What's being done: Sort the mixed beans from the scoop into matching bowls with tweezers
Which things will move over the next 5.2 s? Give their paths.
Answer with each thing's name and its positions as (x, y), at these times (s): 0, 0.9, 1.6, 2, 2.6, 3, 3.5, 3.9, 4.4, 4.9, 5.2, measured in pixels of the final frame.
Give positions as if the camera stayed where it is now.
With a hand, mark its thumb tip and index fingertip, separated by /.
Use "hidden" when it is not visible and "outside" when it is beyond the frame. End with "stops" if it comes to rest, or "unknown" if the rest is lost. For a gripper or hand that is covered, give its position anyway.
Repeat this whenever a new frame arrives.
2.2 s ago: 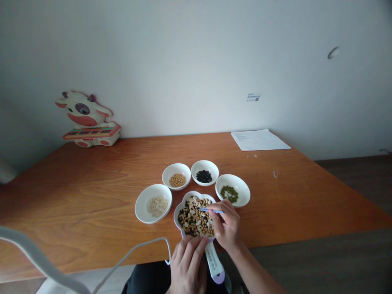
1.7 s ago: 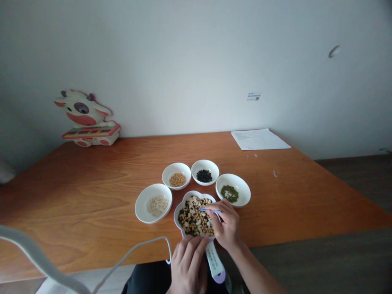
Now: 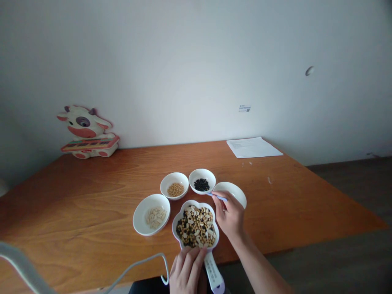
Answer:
light blue tweezers: (217, 196) (211, 222) (212, 225) (210, 223) stops
right hand: (216, 198)/(211, 195) (213, 223)/(207, 223) (212, 225)/(207, 228) (212, 224)/(208, 227) (210, 221)/(205, 223) stops

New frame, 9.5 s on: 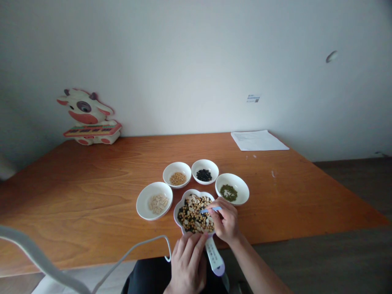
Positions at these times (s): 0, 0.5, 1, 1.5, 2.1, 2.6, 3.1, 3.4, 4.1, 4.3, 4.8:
light blue tweezers: (211, 209) (211, 210) (211, 209) (215, 211) (251, 194) (216, 209) (215, 211) (214, 211) (215, 212) (225, 209) (246, 199)
right hand: (212, 210)/(207, 213) (212, 210)/(208, 214) (213, 209)/(208, 213) (216, 211)/(211, 212) (249, 195)/(246, 194) (218, 210)/(212, 212) (215, 212)/(208, 213) (214, 212)/(208, 213) (217, 213)/(211, 213) (225, 210)/(219, 209) (244, 200)/(242, 198)

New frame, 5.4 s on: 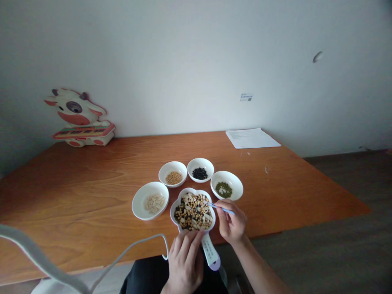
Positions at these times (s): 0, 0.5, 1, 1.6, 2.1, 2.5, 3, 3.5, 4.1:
light blue tweezers: (222, 208) (215, 204) (211, 210) (211, 202) (212, 209) stops
right hand: (221, 207)/(216, 205) (215, 206)/(210, 204) (211, 211)/(205, 210) (213, 205)/(207, 203) (212, 210)/(206, 208) stops

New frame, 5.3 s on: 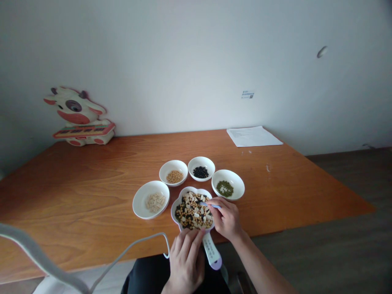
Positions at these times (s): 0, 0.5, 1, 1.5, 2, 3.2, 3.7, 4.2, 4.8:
light blue tweezers: (211, 205) (212, 205) (218, 205) (218, 205) (211, 204) (230, 202) (252, 192) (214, 213) (215, 209)
right hand: (212, 206)/(205, 205) (213, 207)/(207, 206) (218, 206)/(212, 204) (218, 206)/(212, 204) (213, 205)/(207, 205) (230, 203)/(225, 201) (251, 193)/(246, 191) (215, 214)/(209, 214) (215, 210)/(207, 207)

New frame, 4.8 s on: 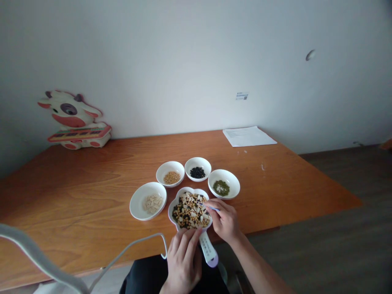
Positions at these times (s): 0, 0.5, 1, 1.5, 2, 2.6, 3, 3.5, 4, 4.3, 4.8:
light blue tweezers: (211, 208) (211, 207) (209, 207) (208, 206) (208, 206) (210, 206) (210, 207) (219, 204) (241, 197) (239, 194) (214, 208)
right hand: (211, 209)/(203, 207) (212, 208)/(206, 206) (211, 209)/(205, 207) (209, 209)/(202, 207) (210, 207)/(203, 206) (211, 207)/(204, 206) (211, 207)/(204, 206) (220, 205)/(214, 202) (241, 198)/(238, 195) (238, 196)/(236, 193) (217, 209)/(211, 207)

